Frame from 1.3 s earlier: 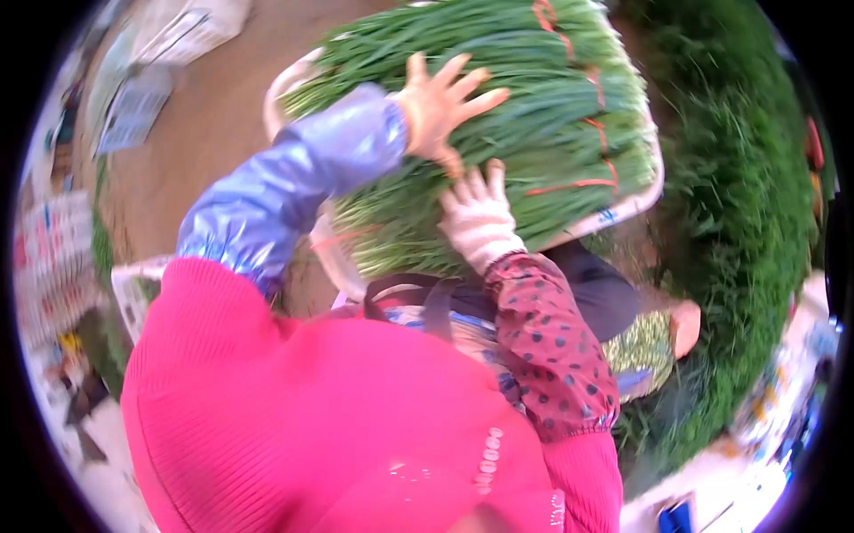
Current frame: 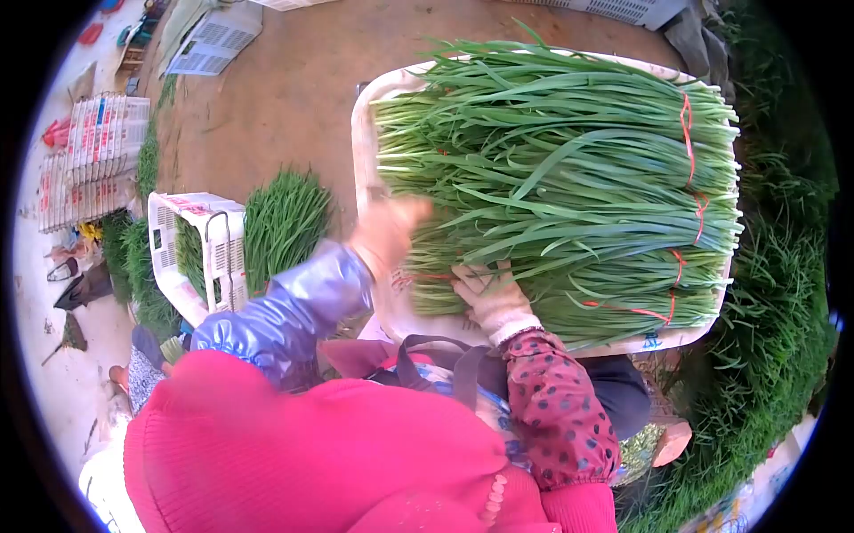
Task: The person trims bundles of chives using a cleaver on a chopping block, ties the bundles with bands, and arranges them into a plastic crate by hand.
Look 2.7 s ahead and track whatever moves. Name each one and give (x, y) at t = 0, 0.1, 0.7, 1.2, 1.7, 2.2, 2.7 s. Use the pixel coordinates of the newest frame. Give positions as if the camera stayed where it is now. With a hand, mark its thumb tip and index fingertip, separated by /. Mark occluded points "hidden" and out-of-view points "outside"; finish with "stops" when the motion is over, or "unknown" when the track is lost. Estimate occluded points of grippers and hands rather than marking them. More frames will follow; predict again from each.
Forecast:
chive bundle tied with a red band: (600, 107) (600, 107) (604, 114) (694, 117) (661, 147) (639, 168) (644, 172)
left hand: (407, 234)/(423, 210) (401, 158)/(415, 130) (431, 135)/(426, 102) (367, 156)/(383, 138) (648, 135)/(663, 88) (632, 113)/(652, 81) (635, 147)/(652, 121)
right hand: (468, 301)/(454, 279) (464, 300)/(456, 284) (496, 109)/(494, 74) (585, 126)/(590, 71) (667, 103)/(689, 98) (700, 228)/(728, 213) (690, 323)/(713, 320)

